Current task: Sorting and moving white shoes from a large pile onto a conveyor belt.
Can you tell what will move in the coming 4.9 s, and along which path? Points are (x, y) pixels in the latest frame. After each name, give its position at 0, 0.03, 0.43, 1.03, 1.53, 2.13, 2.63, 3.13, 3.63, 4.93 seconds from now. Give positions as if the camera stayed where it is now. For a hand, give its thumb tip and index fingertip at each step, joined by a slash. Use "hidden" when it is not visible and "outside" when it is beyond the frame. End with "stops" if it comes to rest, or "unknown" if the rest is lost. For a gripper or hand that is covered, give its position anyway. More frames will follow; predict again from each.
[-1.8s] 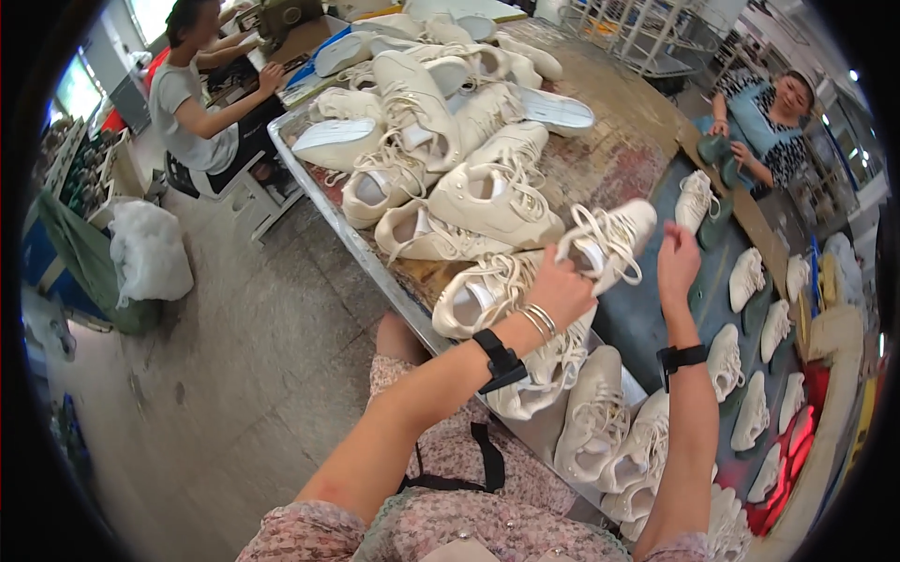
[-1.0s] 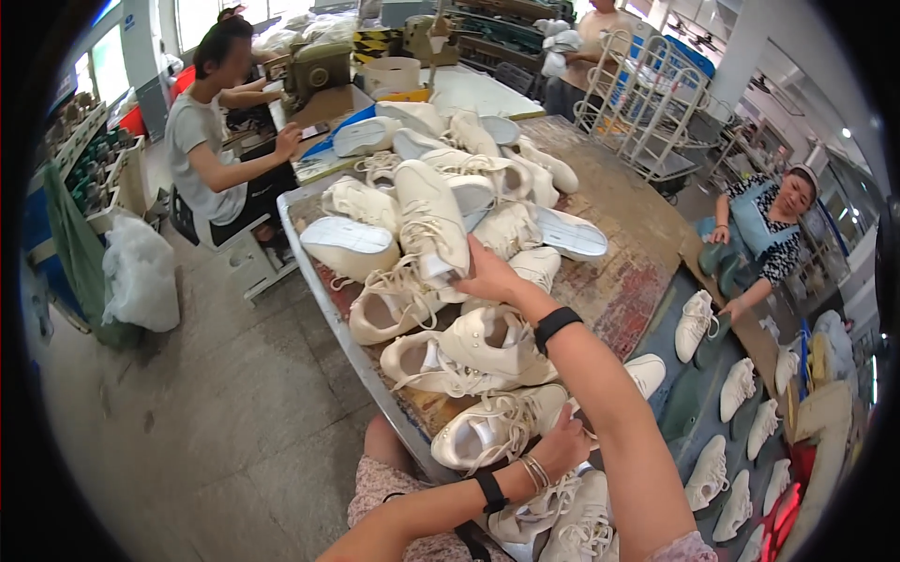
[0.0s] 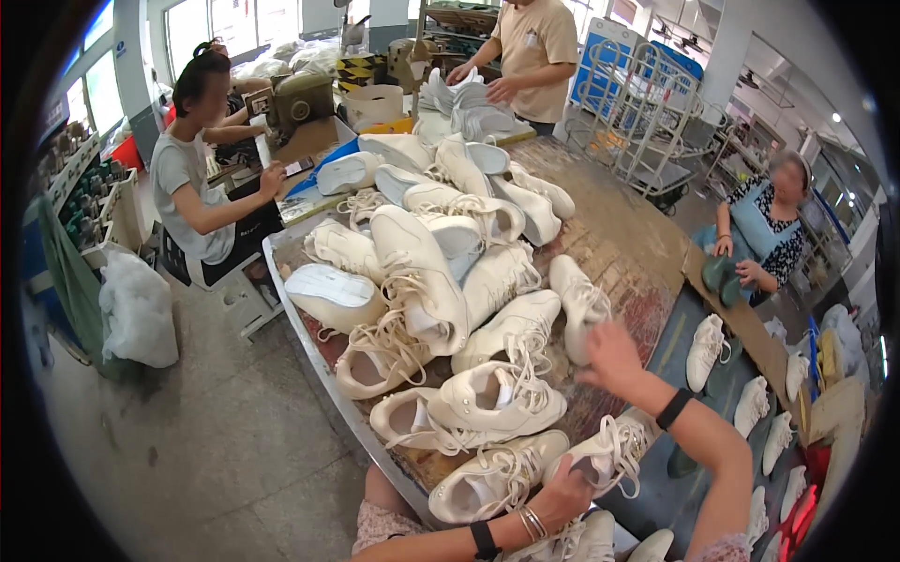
white lace-up sneaker: (612, 450) (614, 450) (596, 477) (620, 428) (633, 444) (645, 453) (630, 450) (632, 452) (630, 450) (684, 299)
white lace-up sneaker: (579, 302) (594, 326) stops
white lace-up sneaker: (471, 214) (471, 214) (461, 206) (726, 354) (694, 455) (705, 467) stops
left hand: (584, 491)/(583, 485) (584, 492)/(582, 486) (587, 510)/(585, 501) (579, 489)/(572, 480) (574, 481)/(560, 474) (572, 475)/(557, 468) (562, 481)/(545, 478) (579, 491)/(571, 484) (582, 492)/(574, 484) (493, 370)/(490, 363)
right hand: (585, 363)/(591, 338) (581, 364)/(587, 342) (512, 221)/(515, 199) (714, 380)/(706, 388) (681, 463)/(669, 471) (568, 515)/(568, 508) (564, 519)/(568, 517) (572, 528)/(571, 521) (611, 518)/(622, 498) (665, 321)/(679, 318)

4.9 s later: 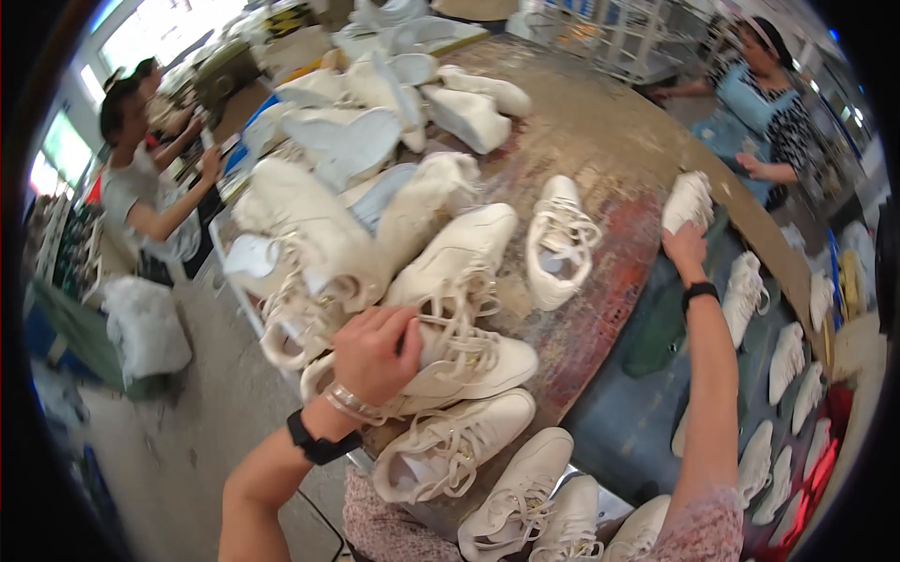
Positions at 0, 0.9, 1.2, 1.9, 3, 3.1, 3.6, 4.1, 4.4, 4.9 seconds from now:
white lace-up sneaker: (688, 204) hidden hidden (691, 235) stops
white lace-up sneaker: (426, 204) (486, 85) (542, 207) (483, 386) (558, 430) stops
white lace-up sneaker: hidden (361, 146) (361, 146) (361, 146) (369, 163) (384, 165) (445, 299) (519, 279) stops
white lace-up sneaker: (468, 118) (468, 118) (468, 118) (468, 118) (468, 118) (468, 118) (468, 118) (468, 118) (455, 140) (436, 208)
left hand: (414, 323)/(411, 314) (442, 315)/(435, 322) (442, 308)/(436, 316) (463, 266)/(438, 251) (352, 255)/(351, 228) (354, 253)/(354, 226) (352, 251)/(351, 225) (345, 267)/(351, 236) unknown
right hand: (667, 231)/(684, 227) (505, 93)/(512, 79) (607, 244)/(599, 229) (516, 443)/(499, 431) (419, 168)/(401, 145) (443, 181)/(412, 159) (539, 366)/(504, 344) (491, 130)/(508, 118) (479, 184)/(495, 170) (434, 129)/(440, 134)

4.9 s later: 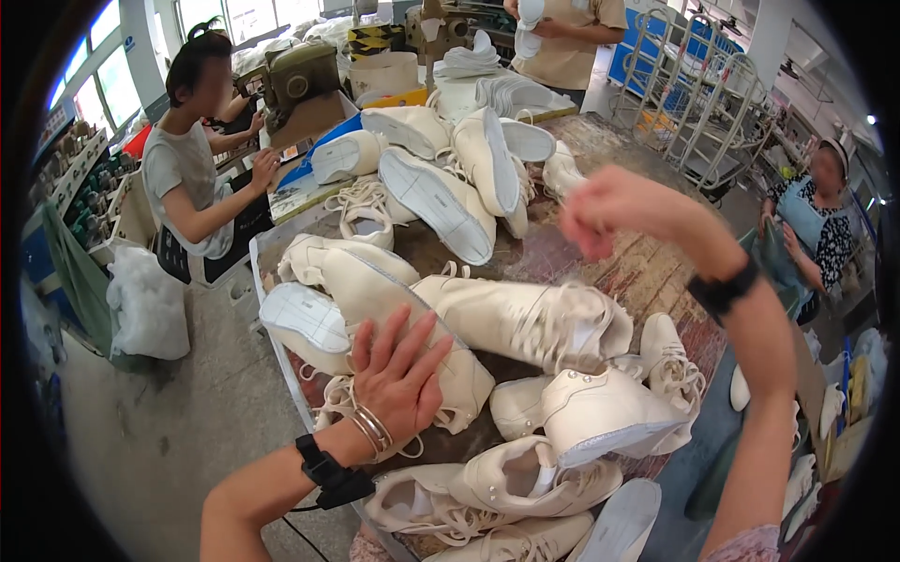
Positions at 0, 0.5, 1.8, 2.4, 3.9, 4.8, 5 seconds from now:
white lace-up sneaker: (485, 157) (538, 138) (456, 460) stops
white lace-up sneaker: (437, 204) (437, 204) (440, 207) (760, 493) (735, 440) (716, 511) (740, 397)
left hand: (426, 379)/(443, 346) (436, 373)/(452, 339) (450, 379)/(457, 344) (405, 324)/(430, 305) (419, 327)/(436, 304) (419, 331)/(439, 309) (412, 337)/(433, 314)
right hand: (573, 237)/(567, 237) (593, 144)/(588, 151) (467, 235)/(500, 195) (704, 517)/(737, 489) (702, 494)/(722, 474) (783, 472)/(787, 468) (780, 388)/(786, 367)

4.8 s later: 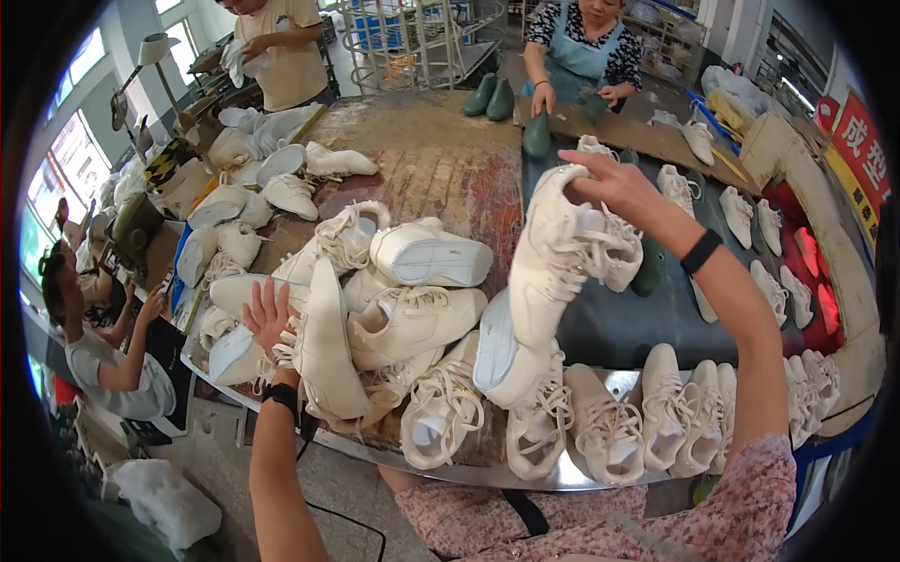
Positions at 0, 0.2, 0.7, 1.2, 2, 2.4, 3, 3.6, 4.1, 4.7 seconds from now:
white lace-up sneaker: (551, 253) (501, 180) (447, 179) (529, 144) (536, 154) stops
white lace-up sneaker: (290, 195) (290, 195) (290, 195) (290, 195) (297, 194) (324, 203) (311, 297) stops
white lace-up sneaker: hidden hidden (240, 241) (240, 241) (240, 241) (240, 241) (240, 241) (247, 240) (410, 106) (554, 234)
left hand: (289, 308)/(285, 284) (286, 313)/(283, 288) (283, 321)/(283, 296) (285, 328)/(285, 300) (314, 312)/(303, 288) (314, 310)/(303, 290) (303, 311)/(282, 283) (325, 316)/(316, 295) (301, 313)/(295, 300) (298, 324)/(291, 316)
right hand: (594, 189)/(587, 183) (542, 152)/(523, 136) (457, 210)/(464, 180) (525, 167)/(543, 149) (307, 213)/(322, 189) (342, 187)/(338, 186) (322, 317)/(311, 302) (255, 258)/(261, 235) (429, 122)/(428, 106) (552, 285)/(556, 265)

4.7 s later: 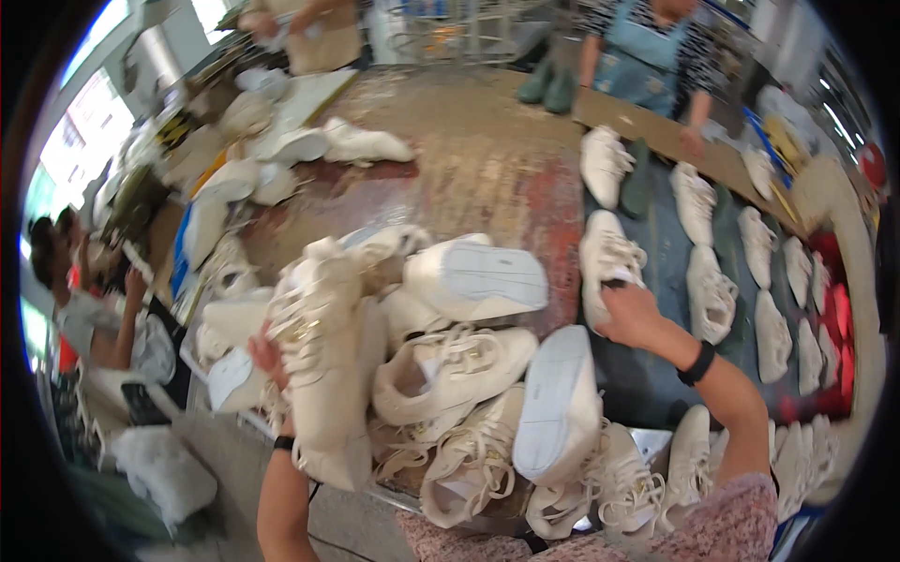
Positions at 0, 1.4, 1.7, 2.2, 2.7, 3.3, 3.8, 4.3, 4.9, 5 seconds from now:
white lace-up sneaker: (612, 267) (598, 285) stops
white lace-up sneaker: (366, 142) (480, 167) (471, 357) (419, 361) (419, 361) (419, 361) hidden hidden hidden hidden
white lace-up sneaker: (295, 146) (295, 146) (295, 146) (295, 146) (330, 150) (433, 332) (396, 380) (411, 434) stops
left hand: (309, 340)/(302, 329) (313, 352)/(301, 335) (318, 332)/(310, 317) (333, 345)/(332, 323) (344, 347)/(338, 326) (324, 331)/(318, 310) (206, 249)/(197, 238) (274, 297)/(250, 275) (266, 305)/(262, 296) (265, 303)/(262, 293)
right hand: (602, 329)/(610, 305) (594, 157)/(566, 164) (580, 367)/(559, 362) (355, 149)/(368, 131) (362, 139)/(373, 145) (553, 397)/(543, 377) (497, 472)/(518, 456) (268, 169)/(272, 135) (267, 189)/(274, 153) (263, 184)/(270, 156)

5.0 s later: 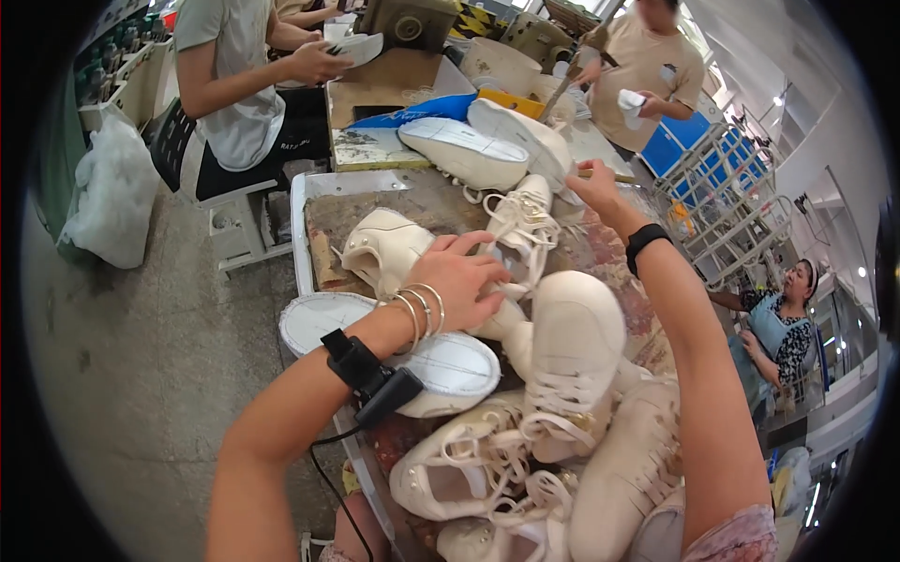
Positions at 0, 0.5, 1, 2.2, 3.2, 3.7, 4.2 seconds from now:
white lace-up sneaker: (520, 229) (534, 247) (531, 231) (530, 235) (530, 246) (522, 260) (521, 239)
white lace-up sneaker: (523, 138) (519, 143) (658, 126) (680, 416) stops
white lace-up sneaker: (565, 194) (565, 194) (565, 194) (565, 194) (565, 194) (537, 188) (750, 277)
left hand: (496, 298)/(497, 282) (494, 300)/(491, 297) (485, 281)/(485, 274) (475, 276)/(478, 265) (489, 284)/(479, 286) (496, 289)/(484, 291) (467, 276)/(473, 274)
right hand: (561, 185)/(578, 170) (547, 176)/(571, 138) (619, 149)/(645, 129) (691, 431)/(688, 429) (630, 191)/(642, 196) (536, 178)/(546, 161) (786, 288)/(774, 271)

